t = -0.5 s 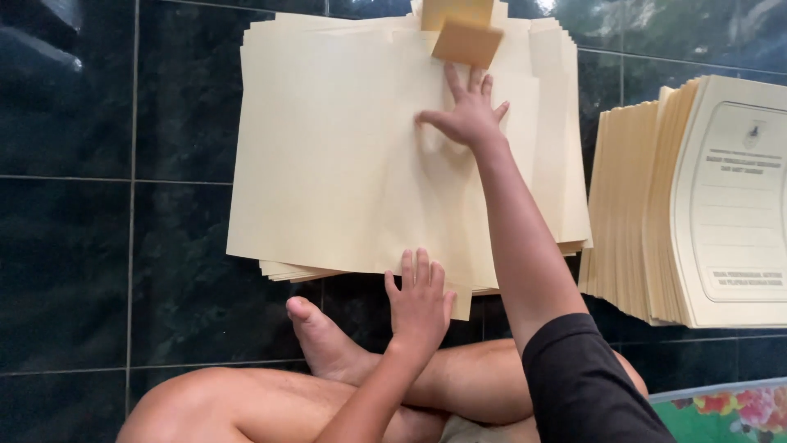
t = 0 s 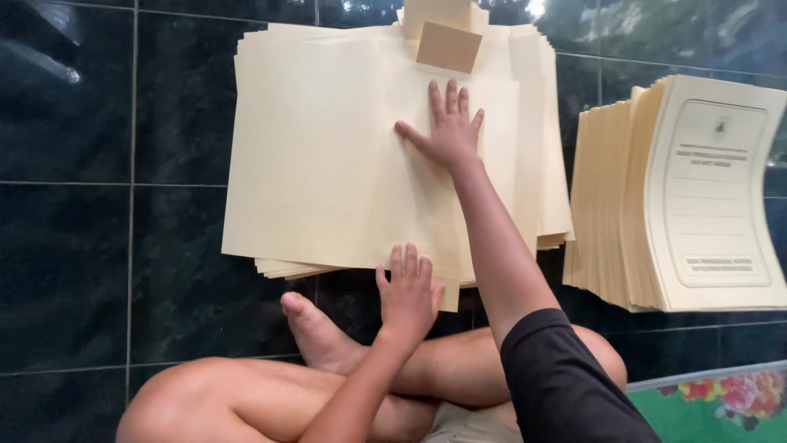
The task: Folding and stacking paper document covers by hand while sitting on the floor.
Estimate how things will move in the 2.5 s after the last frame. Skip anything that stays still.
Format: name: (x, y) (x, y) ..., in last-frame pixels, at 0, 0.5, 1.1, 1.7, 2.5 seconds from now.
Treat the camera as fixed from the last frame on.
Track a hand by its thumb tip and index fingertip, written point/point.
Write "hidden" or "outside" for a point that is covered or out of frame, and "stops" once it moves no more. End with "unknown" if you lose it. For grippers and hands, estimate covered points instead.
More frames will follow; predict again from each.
unfolded cream paper cover with flaps: (373, 154) (390, 193) (399, 214) (424, 213) (555, 266)
left hand: (438, 286)/(420, 257) (415, 332)/(428, 273) (401, 310)/(401, 275) (426, 321)/(420, 286) (618, 363)/(624, 358)
right hand: (398, 128)/(435, 83) (431, 255)/(453, 208) (511, 266)/(530, 249) (553, 254)/(551, 244) (735, 349)/(749, 344)

